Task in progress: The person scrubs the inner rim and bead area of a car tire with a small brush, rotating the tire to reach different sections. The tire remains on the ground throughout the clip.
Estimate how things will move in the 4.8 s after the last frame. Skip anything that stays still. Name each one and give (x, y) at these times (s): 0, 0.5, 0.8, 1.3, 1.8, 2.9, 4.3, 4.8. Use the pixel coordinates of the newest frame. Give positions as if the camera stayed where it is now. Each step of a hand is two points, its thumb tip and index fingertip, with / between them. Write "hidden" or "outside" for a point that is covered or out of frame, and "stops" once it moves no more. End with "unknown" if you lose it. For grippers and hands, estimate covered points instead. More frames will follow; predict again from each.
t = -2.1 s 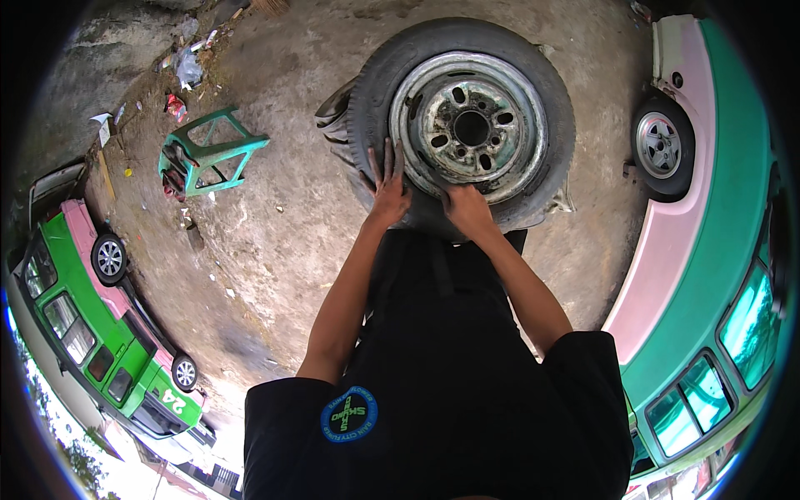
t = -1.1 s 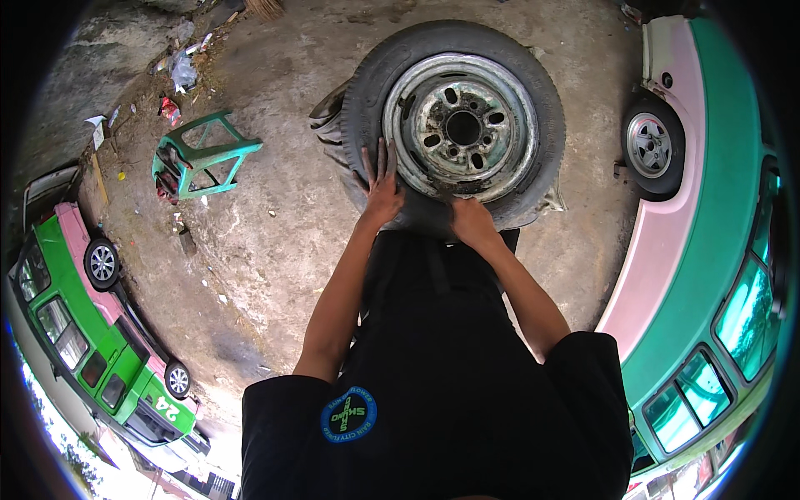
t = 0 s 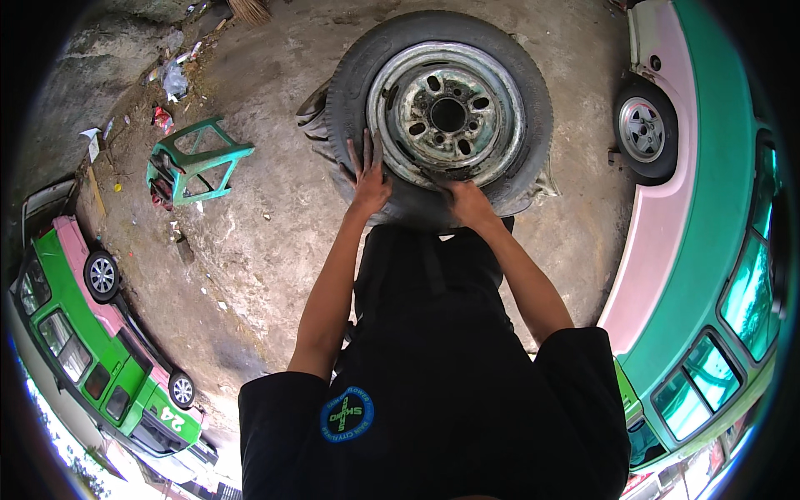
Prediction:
small dark-handled wire brush: (440, 184) (440, 180) (446, 183) (454, 185) (436, 180) (413, 170) (427, 180) (431, 191)
left hand: (389, 179)/(378, 131) (389, 178)/(377, 131) (386, 178)/(380, 131) (386, 178)/(380, 131) (389, 179)/(377, 131) (388, 184)/(376, 132) (386, 179)/(391, 146) (406, 171)/(404, 164)
right hand: (444, 189)/(437, 182) (441, 186)/(437, 181) (445, 187)/(438, 180) (452, 190)/(442, 179) (436, 181)/(424, 170) (418, 172)/(412, 167) (425, 166)/(422, 174) (438, 191)/(421, 184)

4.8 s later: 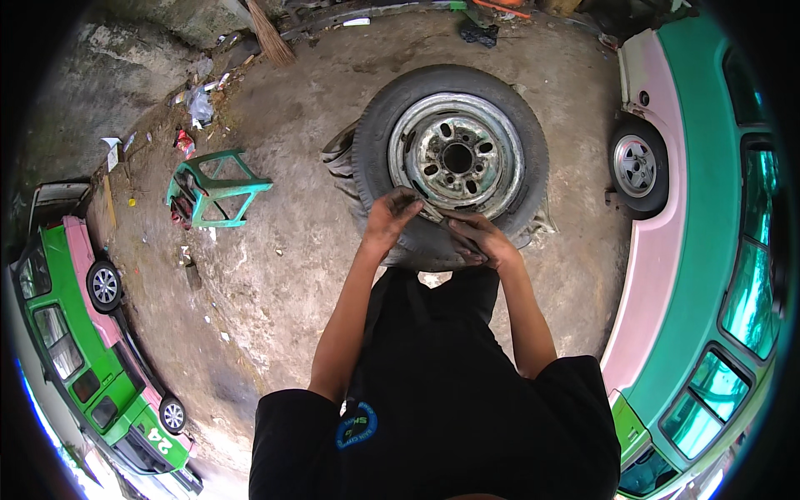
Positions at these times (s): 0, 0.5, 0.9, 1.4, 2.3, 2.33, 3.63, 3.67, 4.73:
small dark-handled wire brush: (444, 221) (459, 245) (467, 246) (464, 227) (435, 225) (437, 226) (443, 224) stops
left hand: (423, 203)/(421, 198) (426, 230)/(436, 222) (433, 242)/(440, 227) (430, 215)/(431, 201) unknown
right hand: (450, 220)/(435, 216) (468, 246)/(444, 233) (482, 250)/(456, 236) (472, 244)/(460, 216) (431, 223)/(426, 222) (430, 224)/(425, 222) (443, 222)/(434, 216) stops

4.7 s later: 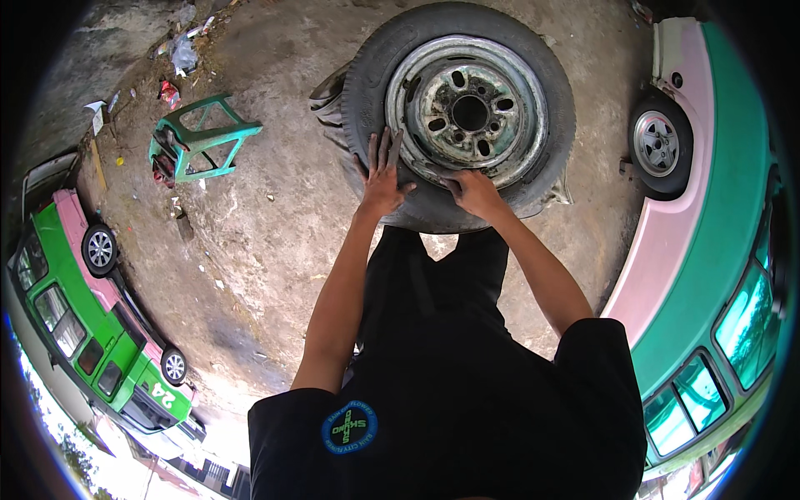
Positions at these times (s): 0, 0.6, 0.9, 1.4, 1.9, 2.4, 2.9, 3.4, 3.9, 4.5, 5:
small dark-handled wire brush: (448, 182) (435, 173) (428, 165) (430, 174) (424, 169) (407, 139) (400, 139) (411, 162) (440, 188) (453, 189) (455, 181)
left hand: (413, 186)/(399, 131) (412, 187)/(396, 132) (411, 187)/(394, 131) (410, 189)/(390, 131) (411, 188)/(385, 133) stops
right hand: (445, 179)/(435, 169) (439, 176)/(428, 167) (434, 168)/(423, 158) (430, 172)/(419, 157) (427, 168)/(417, 150) (415, 156)/(406, 134) (411, 155)/(400, 132) (423, 170)/(411, 152) (440, 187)/(432, 177) (456, 190)/(446, 179) (458, 183)/(451, 178)

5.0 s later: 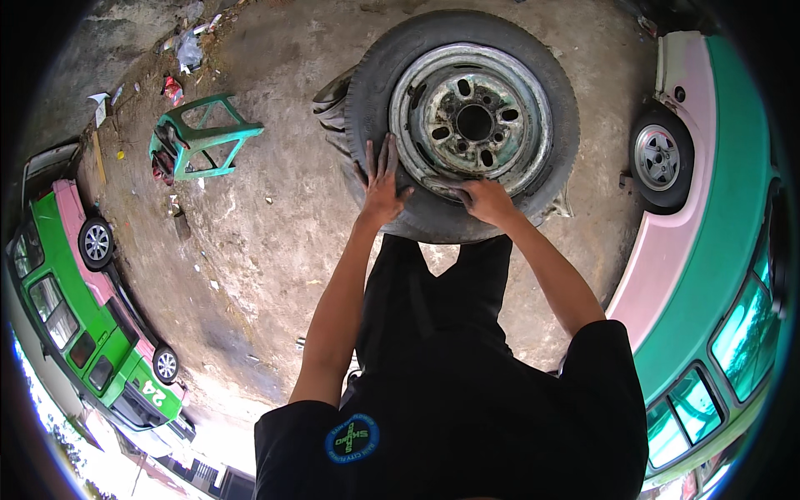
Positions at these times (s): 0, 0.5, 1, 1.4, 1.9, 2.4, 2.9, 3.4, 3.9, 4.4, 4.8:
small dark-handled wire brush: (456, 191) (453, 192) (454, 189) (461, 192) (439, 193) (441, 192) (447, 192) (440, 195) (434, 183) (447, 201) (435, 198)
right hand: (459, 193)/(452, 187) (454, 191)/(444, 185) (460, 193)/(447, 184) (460, 195)/(450, 176) (436, 191)/(429, 178) (442, 194)/(431, 176) (443, 188)/(433, 177) (440, 196)/(432, 185) (436, 187)/(427, 179) (439, 187)/(436, 189) (433, 187)/(427, 190)

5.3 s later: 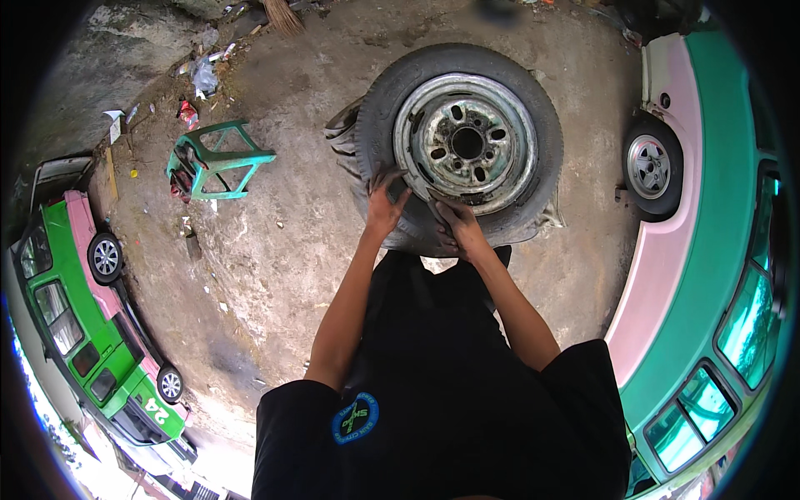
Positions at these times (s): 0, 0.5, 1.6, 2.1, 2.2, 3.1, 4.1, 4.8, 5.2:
small dark-handled wire brush: (436, 210) (452, 195) (469, 184) (484, 199) (490, 195) (491, 167) (509, 120) (476, 161) (475, 158)
left hand: (413, 192)/(407, 169) (429, 167)/(428, 162) (447, 178)/(448, 160) (433, 179)/(436, 164) (437, 177)/(439, 165) (444, 175)/(438, 156) (472, 164)/(421, 127) stops
right hand: (435, 203)/(425, 196) (460, 201)/(448, 174) (467, 194)/(467, 170) (482, 207)/(482, 187) (489, 196)/(486, 182) (487, 169)/(481, 158) (497, 126)/(511, 120) (478, 161)/(475, 151) (480, 157)/(477, 147)

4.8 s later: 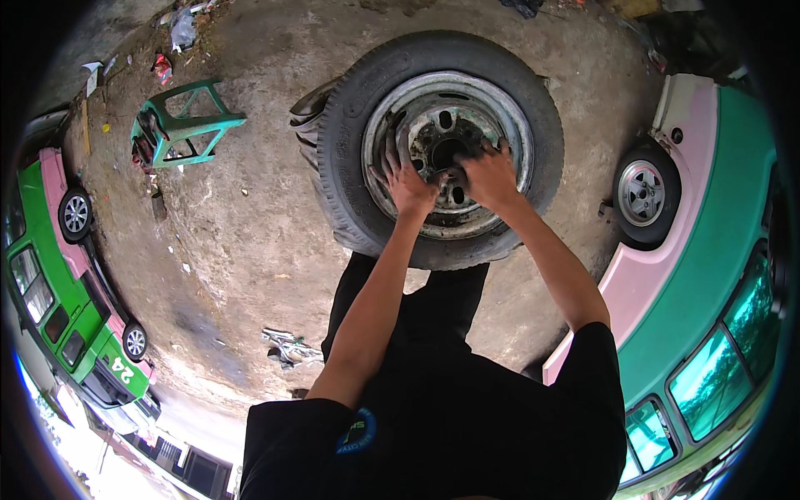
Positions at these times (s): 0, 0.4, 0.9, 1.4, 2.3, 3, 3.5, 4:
small dark-handled wire brush: (458, 172) (457, 170) (516, 135) (459, 171) (531, 142) (454, 174) stops
left hand: (447, 177)/(401, 127) (452, 174)/(401, 128) (472, 161)/(407, 127) (449, 176)/(401, 130) (486, 161)/(447, 104) (444, 176)/(422, 116) stops
right hand: (461, 173)/(459, 160) (464, 170)/(462, 158) (512, 135)/(521, 130) (459, 172)/(461, 159) (535, 140)/(543, 132) (459, 178)/(463, 171) (462, 174)/(464, 166) (468, 175)/(469, 168)

